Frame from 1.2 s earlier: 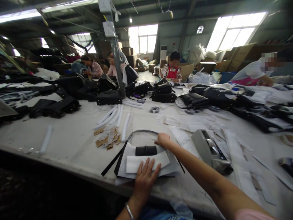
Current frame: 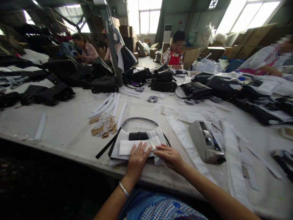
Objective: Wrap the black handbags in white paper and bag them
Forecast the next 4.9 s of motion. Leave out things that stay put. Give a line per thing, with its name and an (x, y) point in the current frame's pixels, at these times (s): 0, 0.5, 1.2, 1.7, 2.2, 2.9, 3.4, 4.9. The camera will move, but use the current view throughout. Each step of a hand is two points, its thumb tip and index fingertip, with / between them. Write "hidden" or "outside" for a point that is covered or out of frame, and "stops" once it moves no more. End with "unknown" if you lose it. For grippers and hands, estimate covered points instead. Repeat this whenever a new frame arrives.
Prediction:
white paper strip: (155, 145) (157, 144) (159, 152) (158, 151) (159, 149) (159, 146) (160, 147) (156, 146)
left hand: (146, 156)/(152, 147) (149, 157)/(158, 149) (148, 158)/(158, 150) (148, 158)/(157, 150) (155, 158)/(157, 147) (156, 159)/(157, 147) (156, 158)/(157, 147) (153, 156)/(156, 153)
right hand: (163, 155)/(154, 152) (161, 160)/(155, 158) (149, 139)/(149, 137) (159, 158)/(154, 145) (165, 159)/(164, 146) (165, 166)/(159, 166) (165, 167)/(160, 166) (158, 146)/(155, 148)

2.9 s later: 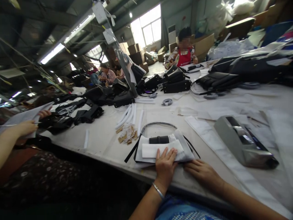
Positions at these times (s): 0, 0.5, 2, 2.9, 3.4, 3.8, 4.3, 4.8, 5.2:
left hand: (178, 162)/(177, 150) (178, 161)/(177, 149) (175, 159)/(177, 155) stops
right hand: (190, 170)/(182, 169) (189, 170)/(184, 169) (177, 147)/(175, 150) (184, 142)/(183, 141) (240, 132)/(248, 138) (271, 136)/(271, 145) (265, 162)/(270, 170) unknown

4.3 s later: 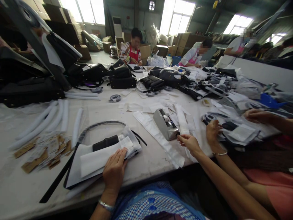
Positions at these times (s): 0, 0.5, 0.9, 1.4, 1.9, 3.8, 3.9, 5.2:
black handbag with white padding: (105, 157) (105, 156) (106, 155) (105, 155) (106, 155) (106, 155) (106, 154) (110, 149)
white paper strip: (128, 146) (127, 146) (125, 146) (128, 150) (127, 146) (123, 141) (124, 142) (126, 133)
left hand: (125, 158)/(126, 149) (125, 158)/(126, 149) (124, 158)/(124, 149) (123, 157)/(123, 148) (123, 158)/(123, 148) (123, 158)/(124, 152) (117, 161)/(119, 154) (103, 168)/(98, 158)

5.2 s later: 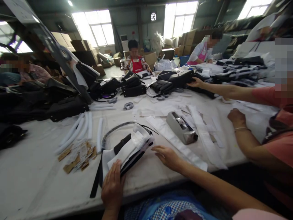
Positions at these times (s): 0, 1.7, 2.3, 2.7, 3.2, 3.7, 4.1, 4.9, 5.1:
black handbag with white padding: (128, 153) (121, 146) (114, 145) (120, 147) (133, 152) (140, 163) (142, 163) (146, 160) (146, 161)
white paper strip: (141, 138) (130, 129) (120, 128) (127, 129) (146, 140) (158, 156) (159, 155) (161, 153) (162, 153)
white paper strip: (176, 142) (138, 159) (133, 160) (137, 184) (133, 193) (125, 146) (124, 144) (128, 171) (128, 173)
left hand: (124, 171)/(119, 161) (118, 167)/(108, 158) (111, 166)/(97, 160) (114, 168)/(102, 161) (127, 171)/(126, 161) (136, 181)/(140, 169) (139, 181)/(142, 169) (138, 180)/(139, 171) (138, 181)/(139, 172)
right hand: (157, 154)/(151, 150) (128, 149)/(124, 144) (141, 169)/(136, 170) (131, 176)/(128, 162) (139, 207)/(129, 200) (126, 138)/(130, 137) (122, 136)/(124, 136) (135, 168)/(126, 173) (135, 171)/(127, 175)

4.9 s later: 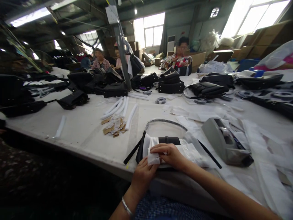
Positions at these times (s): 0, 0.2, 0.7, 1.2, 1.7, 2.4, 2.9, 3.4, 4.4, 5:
white paper strip: (192, 153) (192, 154) (190, 154) (189, 153) (191, 150) (192, 152) (190, 148) (191, 154) (192, 149) (191, 151)
white paper strip: (154, 151) (153, 153) (154, 152) (154, 152) (154, 154) (157, 155) (153, 151) (154, 154) (157, 160) (157, 162)
left hand: (158, 167)/(161, 160) (158, 167)/(160, 160) (157, 167)/(156, 159) (151, 164)/(154, 154) (153, 169)/(158, 160) (152, 169)/(158, 162) (158, 174)/(159, 160) (156, 170)/(159, 159) stops
right hand: (158, 154)/(150, 153) (158, 157)/(150, 155) (162, 162)/(153, 162) (161, 172)/(152, 170) (160, 147)/(156, 144) (155, 144)/(152, 145) (160, 145)/(154, 140) (160, 191)/(152, 182) (162, 147)/(159, 143) (153, 141)/(154, 141)

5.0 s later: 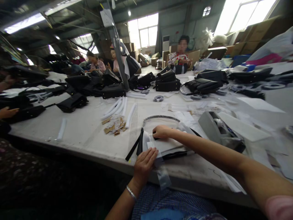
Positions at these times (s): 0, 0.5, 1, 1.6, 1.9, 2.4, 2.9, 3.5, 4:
white paper strip: (157, 155) (158, 159) (158, 160) (158, 160) (154, 149) (154, 149) (153, 147) (156, 157) (156, 157)
left hand: (155, 160)/(158, 152) (156, 162)/(158, 152) (154, 162)/(158, 151) (153, 161)/(159, 152) (155, 161)/(159, 153) (151, 165)/(157, 150) (154, 160)/(158, 152) stops
right hand: (153, 136)/(153, 137) (173, 185)/(163, 172) (166, 184)/(160, 183) (167, 198)/(162, 193) (167, 163)/(159, 158) (161, 164)/(158, 165) (165, 168)/(159, 167) (166, 182)/(159, 179) (162, 182)/(158, 181)

